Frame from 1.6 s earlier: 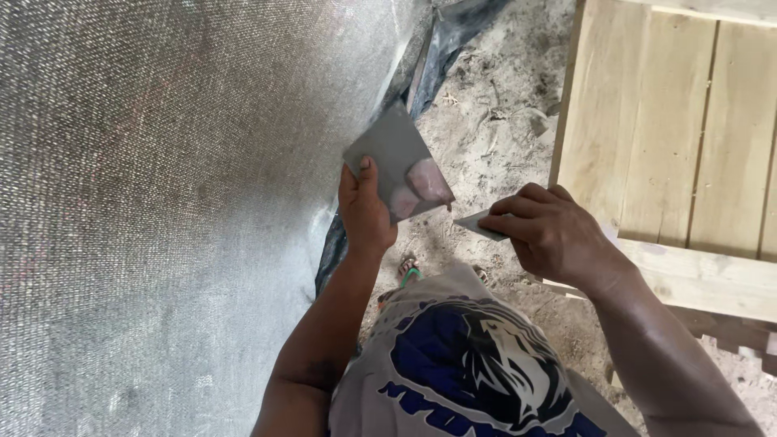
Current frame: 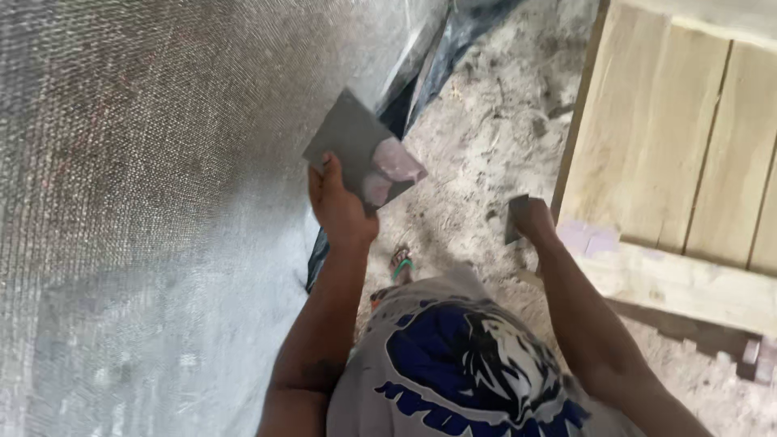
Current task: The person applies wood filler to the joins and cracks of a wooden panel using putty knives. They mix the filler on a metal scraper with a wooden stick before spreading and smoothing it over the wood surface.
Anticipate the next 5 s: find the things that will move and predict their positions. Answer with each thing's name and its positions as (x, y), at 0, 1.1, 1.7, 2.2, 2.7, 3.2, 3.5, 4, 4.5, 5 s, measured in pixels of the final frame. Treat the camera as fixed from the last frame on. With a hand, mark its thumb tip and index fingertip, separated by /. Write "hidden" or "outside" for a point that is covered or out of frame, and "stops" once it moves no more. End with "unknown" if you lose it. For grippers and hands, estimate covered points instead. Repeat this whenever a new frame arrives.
wide metal scraper with pink filler blob: (363, 152) (491, 69) (583, 43) (599, 14) (605, 20) (609, 36) (606, 41) (599, 59) (669, 119) (639, 140)
small metal putty knife blade: (517, 218) (626, 232) (602, 240) (609, 241) (603, 243) (559, 234) (606, 251) (561, 229) (654, 179) (688, 199)
left hand: (325, 165)/(328, 150) (493, 81)/(475, 55) (586, 7)/(573, 17) outside outside/(613, 1) (616, 6)/(613, 21) (616, 9)/(616, 23) (613, 28)/(614, 43) (674, 91)/(678, 107) (668, 107)/(668, 126)
right hand: (511, 224)/(518, 218) (630, 240)/(626, 226) (583, 251)/(598, 239) (603, 247)/(608, 242) (599, 244)/(603, 239) (555, 238)/(556, 233) (600, 256)/(603, 245) (549, 230)/(551, 224) (621, 172)/(653, 172) (704, 207)/(718, 192)

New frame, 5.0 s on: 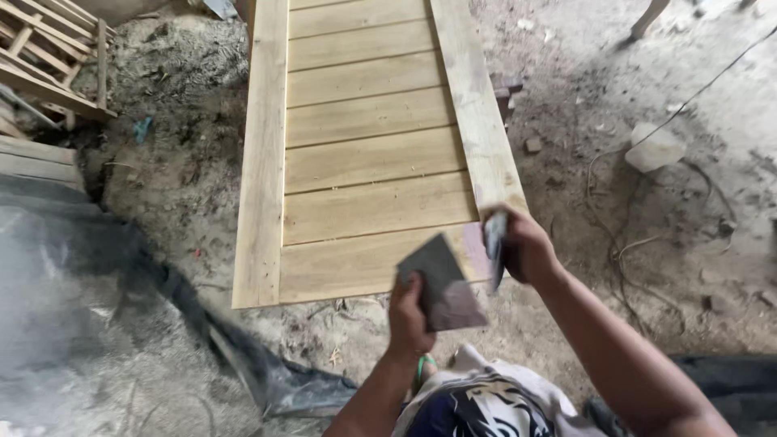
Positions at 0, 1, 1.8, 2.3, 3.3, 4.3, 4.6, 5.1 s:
wide metal scraper with pink filler blob: (441, 284) (445, 244) (385, 252) (367, 338) (374, 355) (434, 272) (414, 255) (351, 258)
small metal putty knife blade: (495, 246) (482, 301) (508, 259) (497, 248) (485, 260) (518, 284) (464, 300) (491, 310)
left hand: (409, 275)/(416, 262) (427, 249)/(429, 242) (369, 272)/(369, 260) (346, 350)/(345, 337) (350, 364)/(347, 352) (414, 267)/(412, 257) (397, 248)/(399, 237) (333, 245)/(338, 231)
right hand: (500, 235)/(479, 225) (500, 301)/(483, 298) (505, 256)/(501, 259) (504, 253)/(496, 254) (491, 263)/(484, 266) (523, 299)/(510, 288) (459, 321)/(446, 314) (492, 314)/(496, 303)

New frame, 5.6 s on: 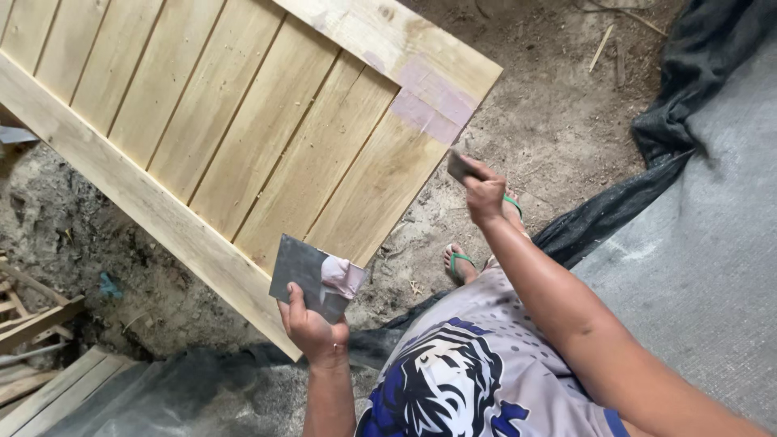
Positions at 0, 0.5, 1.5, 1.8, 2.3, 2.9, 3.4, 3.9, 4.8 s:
wide metal scraper with pink filler blob: (314, 278) (342, 246) (377, 207) (371, 221) (343, 256) (259, 353) (225, 380) (224, 382) outside
small metal putty knife blade: (463, 168) (488, 151) (510, 98) (471, 172) (488, 117) (315, 319) (302, 341) (233, 414) (296, 277)
left hand: (290, 282)/(282, 262) (317, 252)/(314, 235) (353, 213)/(343, 196) (346, 231)/(333, 216) (315, 270)/(310, 252) (243, 362)/(248, 341) (208, 392)/(213, 376) (219, 394)/(221, 378) outside
right hand: (462, 166)/(463, 151) (489, 149)/(490, 138) (516, 100)/(512, 92) (477, 158)/(474, 158) (495, 119)/(488, 101) (312, 313)/(287, 302) (283, 340)/(275, 316) (248, 412)/(236, 423) (299, 278)/(308, 289)

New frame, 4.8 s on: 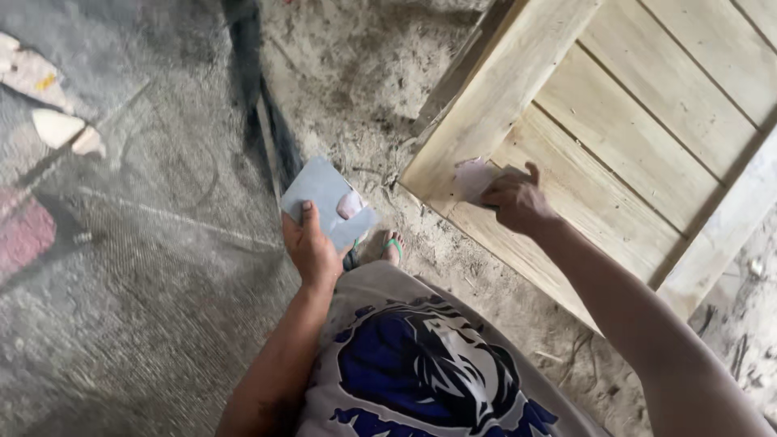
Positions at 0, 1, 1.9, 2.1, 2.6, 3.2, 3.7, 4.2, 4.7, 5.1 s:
wide metal scraper with pink filler blob: (328, 204) (352, 215) (315, 212) (321, 202) (339, 204) (348, 154) (398, 74) (392, 30) outside outside
small metal putty knife blade: (495, 187) (457, 207) (472, 162) (452, 202) (474, 182) (448, 211) (452, 151) (414, 93) (507, 129) (486, 136)
left hand: (306, 201)/(304, 187) (333, 215)/(329, 201) (292, 214)/(291, 200) (300, 202)/(299, 188) (317, 200)/(312, 185) (326, 151)/(327, 134) (382, 57)/(393, 54) (376, 6)/(387, 13) outside outside
right hand: (493, 190)/(478, 197) (463, 210)/(454, 213) (481, 170)/(468, 166) (463, 209)/(448, 207) (476, 197)/(459, 199) (457, 211)/(446, 207) (445, 174)/(458, 140) (411, 120)/(399, 92) (507, 144)/(503, 126) (495, 148)/(491, 131)

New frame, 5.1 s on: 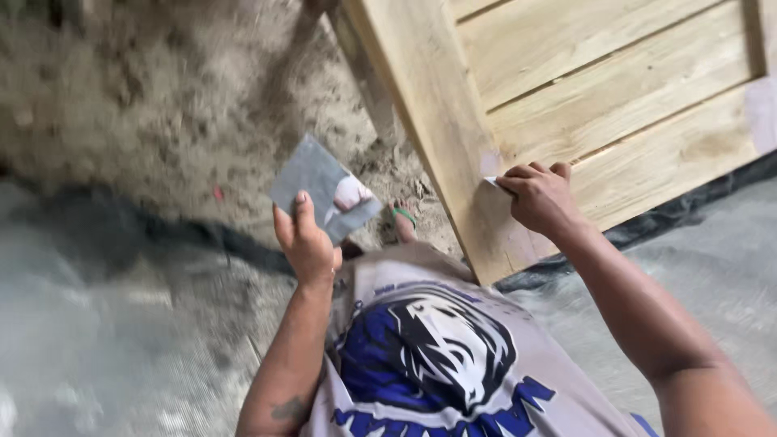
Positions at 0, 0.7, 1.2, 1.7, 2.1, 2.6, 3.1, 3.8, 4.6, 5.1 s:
wide metal scraper with pink filler blob: (323, 191) (212, 50) outside outside outside outside outside outside outside outside
small metal putty knife blade: (499, 185) (474, 113) (454, 85) (448, 50) outside (456, 69) outside outside outside outside
left hand: (299, 195)/(294, 177) (176, 33)/(193, 22) outside outside outside outside outside outside outside outside
right hand: (517, 186)/(497, 176) (477, 137)/(470, 109) (449, 100)/(459, 79) (449, 68)/(455, 48) outside (459, 79)/(469, 67) outside outside outside outside

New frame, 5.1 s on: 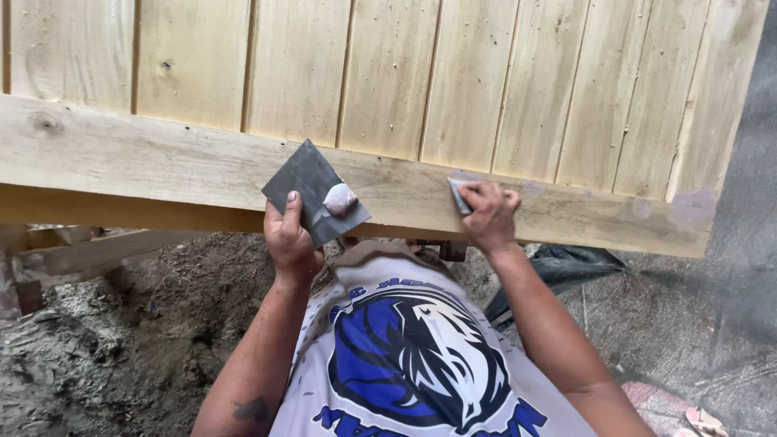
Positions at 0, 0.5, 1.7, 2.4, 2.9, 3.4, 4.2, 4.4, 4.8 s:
wide metal scraper with pink filler blob: (314, 194) (322, 203) (284, 191) (176, 188) (172, 147) (190, 146) (157, 193) (155, 216) (180, 292)
small metal putty knife blade: (463, 193) (464, 190) (410, 189) (381, 170) (277, 182) (240, 196) (356, 217) (332, 180) (382, 213)
left hand: (292, 194)/(293, 172) (301, 201)/(303, 181) (255, 199)/(249, 176) (145, 187)/(148, 165) (141, 149)/(149, 126) (166, 132)/(184, 118) (122, 186)/(134, 169) (121, 219)/(132, 199) (146, 299)/(152, 277)
right hand: (461, 202)/(459, 189) (467, 194)/(465, 182) (431, 204)/(402, 187) (392, 191)/(379, 162) (288, 207)/(272, 172) (254, 224)/(216, 204) (366, 227)/(347, 216) (345, 197)/(323, 195) (397, 211)/(381, 218)

